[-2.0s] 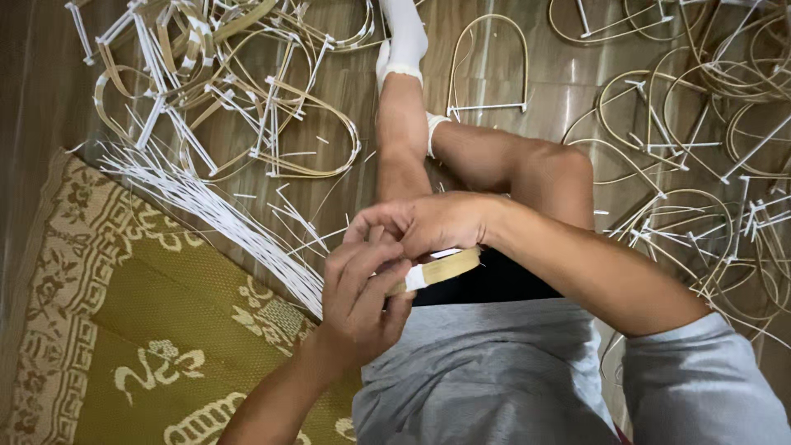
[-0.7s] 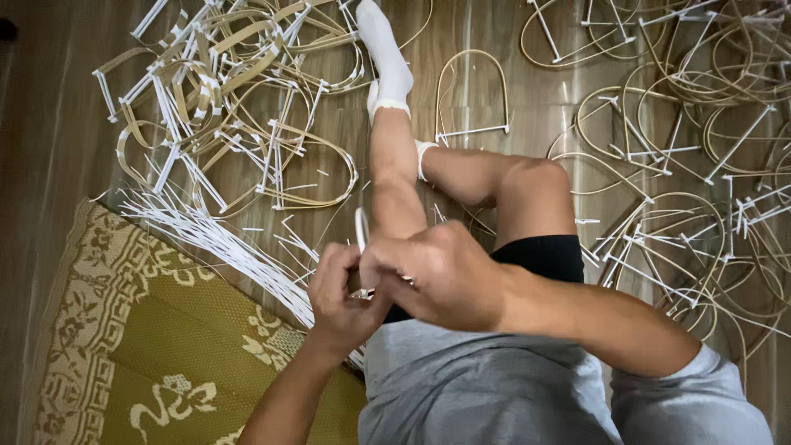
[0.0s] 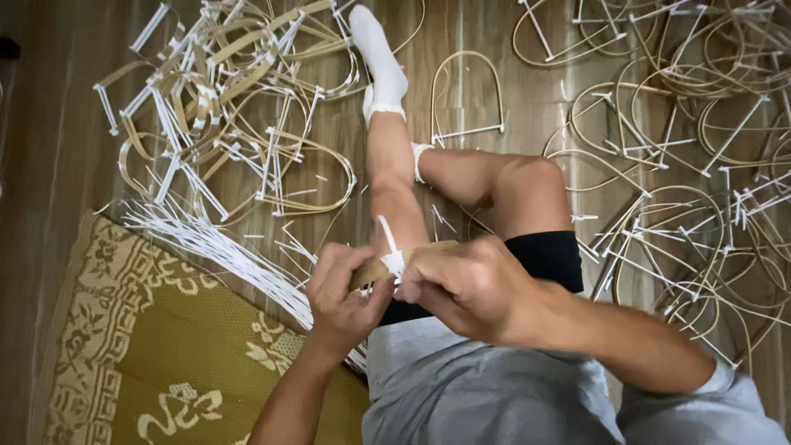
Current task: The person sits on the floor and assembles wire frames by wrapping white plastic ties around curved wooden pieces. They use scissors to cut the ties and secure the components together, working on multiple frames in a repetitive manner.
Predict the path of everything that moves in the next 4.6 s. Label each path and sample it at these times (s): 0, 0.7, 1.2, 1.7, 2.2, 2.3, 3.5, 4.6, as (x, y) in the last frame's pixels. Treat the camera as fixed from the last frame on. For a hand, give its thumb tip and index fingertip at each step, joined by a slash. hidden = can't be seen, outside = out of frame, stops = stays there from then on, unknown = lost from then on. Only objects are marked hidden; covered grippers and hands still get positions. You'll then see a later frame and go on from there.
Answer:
curved wooden D-shaped frame bundle: (386, 266) (398, 254) (345, 209) (379, 225) (311, 210) (283, 214) (395, 286) (406, 265)
long white plastic tie: (391, 245) (416, 242) (456, 150) (441, 257) (405, 217) (416, 202) (575, 294) (467, 360)
left hand: (388, 267)/(372, 247) (395, 258)/(383, 243) (326, 224)/(314, 213) (430, 264)/(428, 256) (288, 224)/(276, 220) (258, 230)/(244, 220) (408, 285)/(401, 263) (390, 283)/(374, 266)
right hand: (413, 291)/(416, 289) (433, 278)/(432, 271) (652, 194)/(685, 143) (453, 275)/(451, 243) (501, 229)/(501, 203) (553, 202)/(566, 193) (422, 266)/(422, 253) (416, 299)/(420, 288)

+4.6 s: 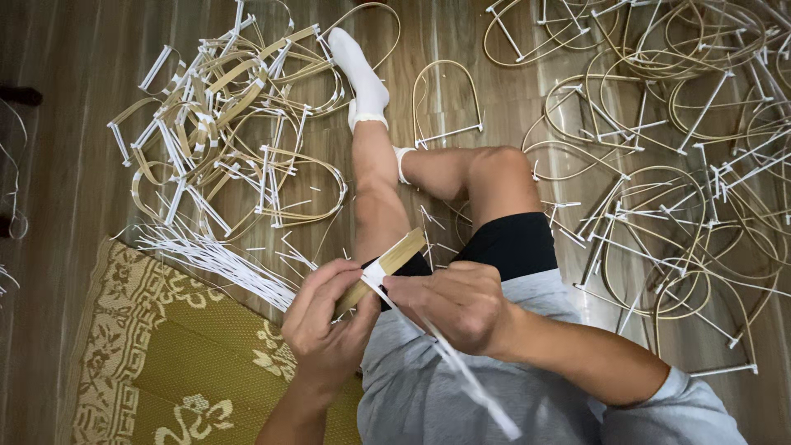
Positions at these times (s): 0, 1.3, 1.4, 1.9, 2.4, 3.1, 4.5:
curved wooden D-shaped frame bundle: (386, 266) (388, 275) (390, 272) (366, 305) (398, 307) (393, 279) (361, 305)
long white plastic tie: (445, 349) (453, 358) (446, 353) (406, 349) (460, 169) (388, 281) (377, 289)
left hand: (372, 285)/(354, 270) (378, 291)/(361, 272) (378, 292)/(363, 274) (374, 309)/(368, 287) (378, 323)/(370, 304) (379, 295)/(372, 275) (377, 303)/(367, 283)
right hand: (393, 296)/(394, 284) (399, 294)/(402, 288) (398, 296)/(401, 290) (383, 289)/(381, 259) (488, 57)/(496, 47) (396, 325)/(393, 296) (388, 291)/(360, 280)

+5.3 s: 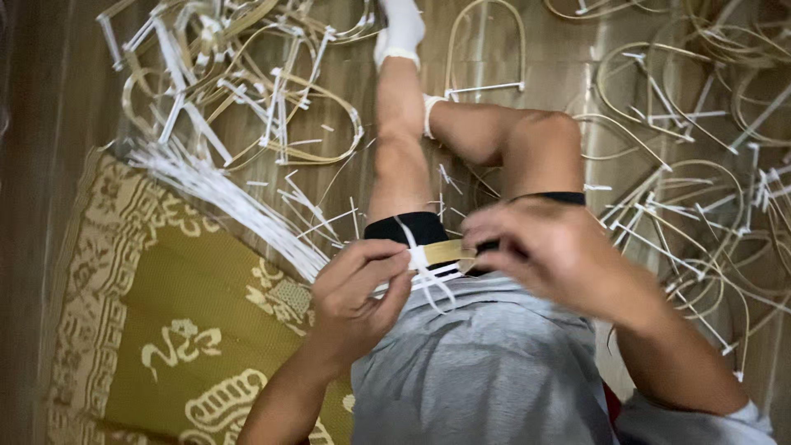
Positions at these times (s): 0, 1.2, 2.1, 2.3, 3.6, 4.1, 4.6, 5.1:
curved wooden D-shaped frame bundle: (433, 256) (414, 256) (424, 252) (429, 259) (434, 265) (430, 255) (421, 266) (389, 261)
long white plastic tie: (426, 274) (494, 372) (457, 380) (462, 367) (480, 288) (325, 274) (351, 316) (223, 313)
left hand: (412, 266)/(408, 256) (377, 265)/(382, 246) (376, 267)/(388, 249) (396, 282)/(395, 250) (425, 281)/(404, 249) (401, 278)/(403, 257) (410, 288)/(405, 281) (262, 282)/(266, 286)
right hand: (476, 260)/(470, 229) (448, 312)/(435, 309) (436, 317)/(425, 303) (421, 298)/(418, 283) (420, 238)/(417, 202) (398, 340)/(375, 323) (423, 286)/(416, 241) (418, 264)/(415, 235)

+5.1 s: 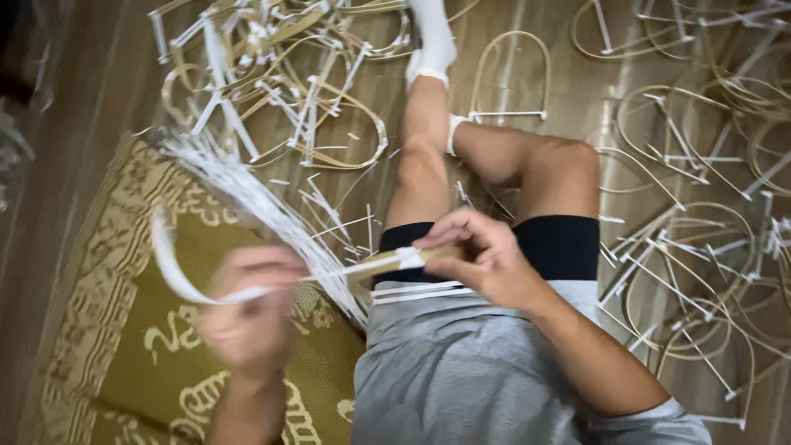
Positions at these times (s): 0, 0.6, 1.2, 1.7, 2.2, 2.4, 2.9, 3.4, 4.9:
curved wooden D-shaped frame bundle: (405, 261) (399, 245) (390, 254) (408, 255) (412, 256) (394, 260) (391, 250) (389, 245) (400, 252)
long white plastic tie: (253, 292) (316, 355) (293, 332) (386, 378) (399, 371) (289, 242) (265, 326) (306, 344) (255, 305)
left hand: (291, 266)/(295, 270) (174, 355)/(164, 358) (395, 306)/(400, 313) (390, 276)/(390, 256) (386, 262)/(388, 259) (253, 220)/(264, 230) (191, 272)/(194, 283) (306, 296)/(303, 302) (382, 269)/(381, 268)
right hand: (433, 266)/(433, 238) (423, 247)/(420, 216) (410, 256)/(406, 217) (411, 258)/(406, 225) (408, 260)/(405, 230) (410, 261)/(404, 229) (410, 251)/(405, 224) (410, 247)/(408, 220) (404, 260)/(400, 231)

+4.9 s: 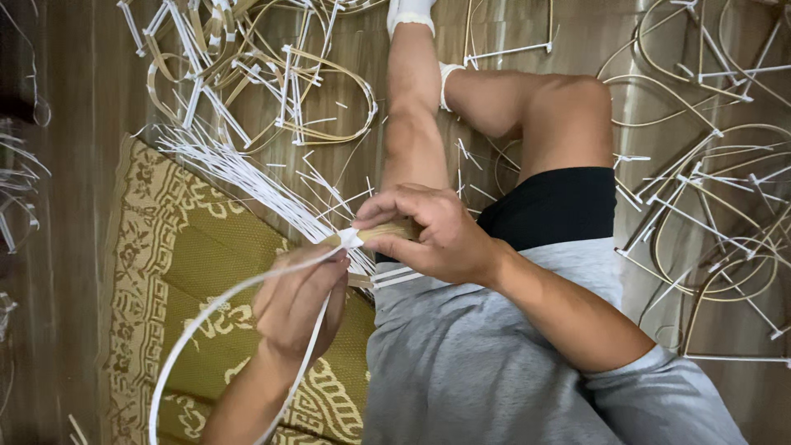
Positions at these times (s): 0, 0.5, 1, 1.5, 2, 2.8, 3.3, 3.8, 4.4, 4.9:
curved wooden D-shaped frame bundle: (365, 237) (364, 243) (361, 252) (354, 262) (351, 280) (347, 292) (345, 297) (344, 290) (359, 291) (375, 284)
long white plastic tie: (204, 315) (265, 334) (403, 304) (397, 329) (381, 343) (397, 356) (361, 354) (371, 317) (351, 250) (332, 172)
left hand: (346, 257)/(342, 259) (343, 274)/(341, 269) (338, 285)/(331, 278) (329, 297)/(327, 290) (337, 315)/(330, 306) (346, 332)/(336, 320) (320, 303)/(335, 291) (258, 201)/(263, 219) (307, 219)/(321, 222) (380, 257)/(385, 259)
right hand: (369, 245)/(362, 214) (368, 249)/(360, 223) (362, 260)/(355, 234) (358, 274)/(349, 250) (356, 287)/(347, 268) (361, 300)/(357, 279) (366, 309)/(359, 290) (383, 298)/(384, 281) (405, 284)/(402, 282) (418, 274)/(411, 281)

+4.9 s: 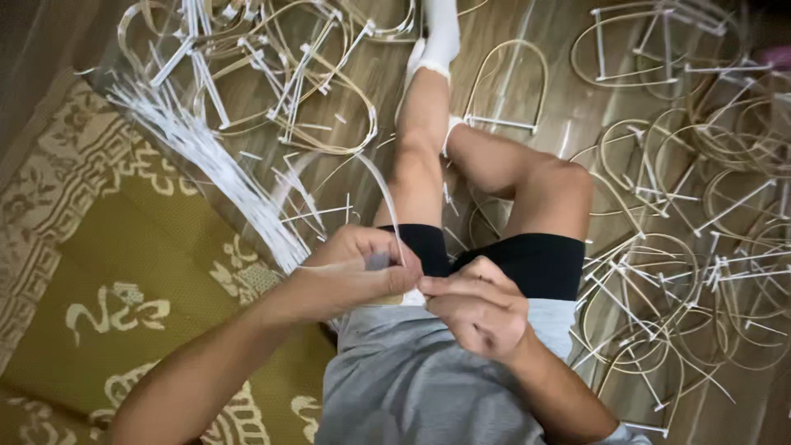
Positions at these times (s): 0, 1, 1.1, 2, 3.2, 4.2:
curved wooden D-shaped frame bundle: (402, 298) (410, 309) (408, 307) (425, 248) (414, 269) (339, 276)
long white plastic tie: (377, 183) (382, 386) (382, 387) (385, 340) (393, 344) (375, 338)
left hand: (406, 273)/(407, 276) (413, 336)/(410, 327) (413, 333)/(410, 325) (399, 313)/(397, 307) (372, 295)/(380, 280) (414, 284)/(427, 266)
right hand: (445, 296)/(440, 301) (450, 289)/(433, 286) (445, 287)/(431, 283) (407, 287)/(403, 271) (384, 309)/(380, 319) (418, 289)/(407, 270)

